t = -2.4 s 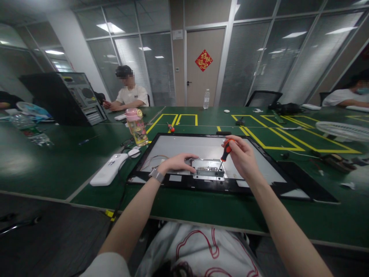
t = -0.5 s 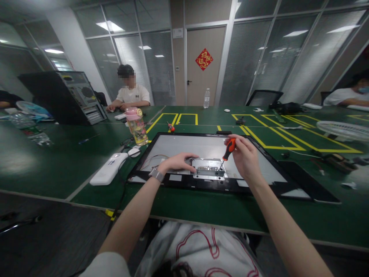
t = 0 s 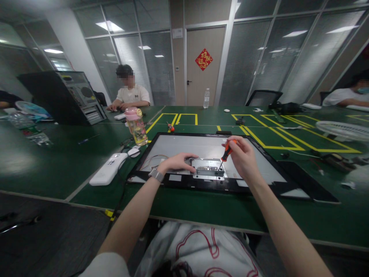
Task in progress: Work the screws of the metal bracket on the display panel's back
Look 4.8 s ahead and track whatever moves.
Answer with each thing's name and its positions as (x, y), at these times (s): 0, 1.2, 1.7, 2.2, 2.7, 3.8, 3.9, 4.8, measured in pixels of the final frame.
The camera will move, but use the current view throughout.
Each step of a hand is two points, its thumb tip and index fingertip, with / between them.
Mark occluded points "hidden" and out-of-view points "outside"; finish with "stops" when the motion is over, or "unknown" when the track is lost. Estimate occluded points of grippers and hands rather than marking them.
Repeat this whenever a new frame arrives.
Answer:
orange and black screwdriver: (225, 155) (222, 153) (218, 152) (213, 154) (212, 155) (208, 152) stops
right hand: (228, 148)/(225, 147) (222, 154)/(218, 141) (222, 152)/(226, 141) (214, 156)/(216, 146) (211, 157)/(214, 147) (206, 150)/(206, 148) (209, 149)/(208, 148) (210, 150)/(205, 147)

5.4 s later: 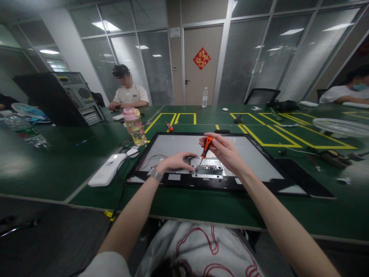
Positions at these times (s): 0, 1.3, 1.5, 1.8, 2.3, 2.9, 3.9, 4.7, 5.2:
right hand: (209, 147)/(202, 142) (208, 148)/(202, 141) (206, 151)/(202, 145) (206, 151)/(202, 144) (205, 150)/(201, 144) (207, 149)/(201, 143) (206, 151)/(203, 149) (210, 147)/(205, 146) (211, 147)/(206, 146)

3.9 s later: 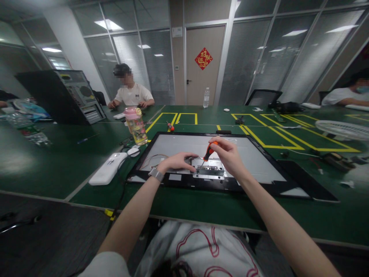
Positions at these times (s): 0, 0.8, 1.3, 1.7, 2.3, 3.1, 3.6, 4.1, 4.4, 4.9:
right hand: (208, 152)/(206, 149) (212, 148)/(207, 147) (213, 147)/(208, 146) (213, 147)/(208, 148) (210, 151)/(205, 152) (212, 149)/(208, 151) (209, 149)/(206, 147) (209, 149)/(204, 143) stops

